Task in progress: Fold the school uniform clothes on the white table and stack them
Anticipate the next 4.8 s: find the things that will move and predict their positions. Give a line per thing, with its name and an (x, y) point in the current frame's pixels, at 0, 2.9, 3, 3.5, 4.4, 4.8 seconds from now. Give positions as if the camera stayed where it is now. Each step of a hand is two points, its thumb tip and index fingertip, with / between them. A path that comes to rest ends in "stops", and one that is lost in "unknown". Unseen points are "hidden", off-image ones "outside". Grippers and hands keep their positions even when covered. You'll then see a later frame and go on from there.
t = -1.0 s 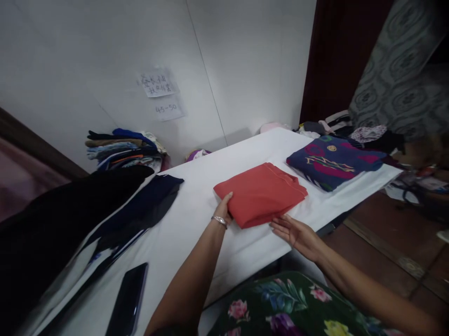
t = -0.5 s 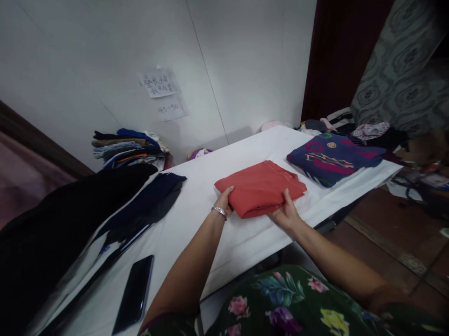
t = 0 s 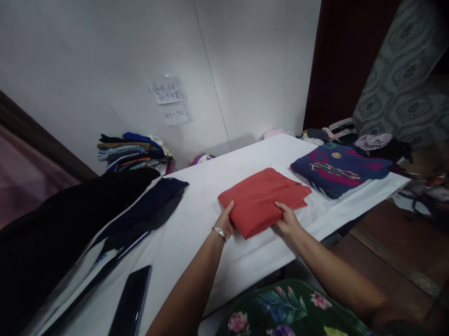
folded red garment: (262, 201) (288, 153) stops
left hand: (233, 200)/(238, 204) (237, 215)/(239, 219) (237, 215)/(238, 219) (237, 214)/(239, 219) (241, 218)/(242, 222) (183, 216)/(186, 215)
right hand: (274, 203)/(271, 198) (296, 154)/(303, 152) (295, 152)/(301, 153) (278, 169)/(274, 162) (257, 225)/(249, 221) (260, 247)/(248, 238)

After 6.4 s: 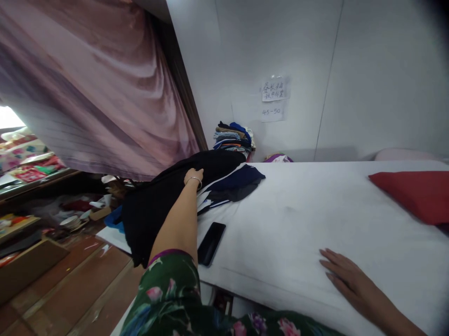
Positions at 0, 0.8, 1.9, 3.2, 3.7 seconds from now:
black blazer with crest: (174, 189) (201, 185) (285, 206) (305, 237) (299, 230)
left hand: (203, 169)/(197, 170) (251, 164)/(251, 162) (398, 263)/(383, 250) (278, 206)/(275, 202) (366, 248)/(363, 235)

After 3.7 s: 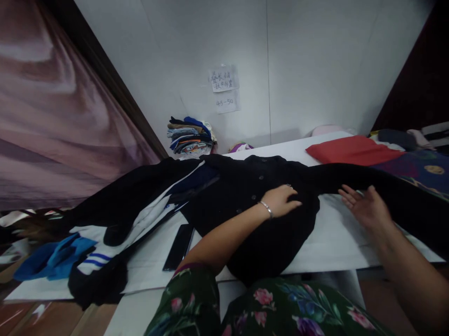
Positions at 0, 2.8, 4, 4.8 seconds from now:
black blazer with crest: (258, 207) (267, 198) (277, 216) (280, 212)
right hand: (362, 185)/(349, 186) (309, 216)/(315, 196) (333, 228)/(329, 219) (258, 239)/(256, 241)

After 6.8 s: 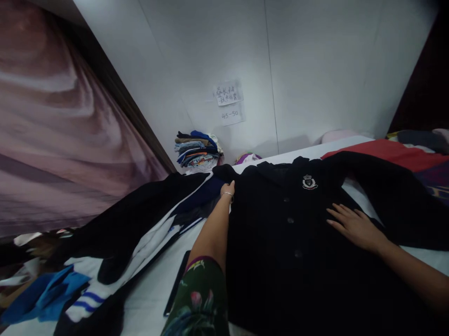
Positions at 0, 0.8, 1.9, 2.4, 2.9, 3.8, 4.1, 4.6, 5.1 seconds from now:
black blazer with crest: (298, 238) (291, 236) (297, 233) (295, 226) (295, 234) (295, 234) (295, 234) (296, 231) (294, 237)
left hand: (233, 181)/(231, 186) (226, 169)/(225, 169) (252, 174)/(249, 172) (244, 166)/(237, 162) (269, 188)/(262, 182) (268, 256)/(262, 232) (240, 240)/(236, 231) (230, 226)/(226, 229) (263, 215)/(256, 203)
right hand: (328, 223)/(326, 211) (327, 222)/(324, 210) (314, 174)/(319, 176) (317, 153)/(320, 145) (297, 191)/(297, 184) (356, 253)/(347, 234) (376, 268)/(364, 246) (378, 271)/(365, 247) (372, 262)/(363, 247)

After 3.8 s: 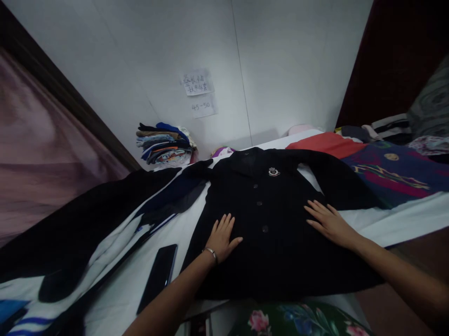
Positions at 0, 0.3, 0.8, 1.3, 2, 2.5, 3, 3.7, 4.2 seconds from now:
left hand: (241, 239)/(236, 219) (215, 229)/(211, 222) (205, 219)/(201, 222) (236, 203)/(229, 194) (241, 202)/(233, 195) stops
right hand: (308, 222)/(303, 209) (321, 231)/(314, 216) (322, 232)/(315, 217) (318, 227)/(313, 217) (279, 154)/(277, 153) (282, 159)/(280, 159) (280, 161)/(278, 161) (351, 117)/(334, 125) (379, 144)/(376, 137)

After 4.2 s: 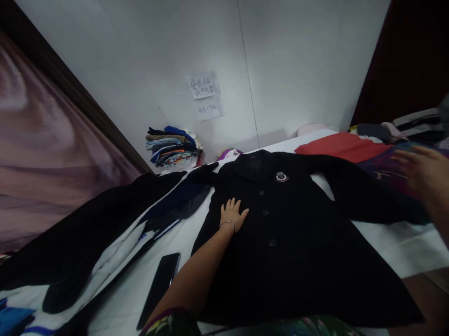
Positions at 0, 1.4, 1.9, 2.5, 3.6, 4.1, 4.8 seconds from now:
left hand: (247, 209)/(239, 201) (246, 207)/(239, 200) (246, 208)/(239, 201) (244, 206)/(240, 202) (239, 208)/(239, 206) (239, 208)/(239, 207) (210, 215)/(207, 223)
right hand: (409, 147)/(404, 139) (312, 176)/(309, 178) (310, 176)/(310, 177) (301, 196)/(298, 193) (308, 213)/(309, 217) (365, 201)/(363, 208) (340, 223)/(339, 209)

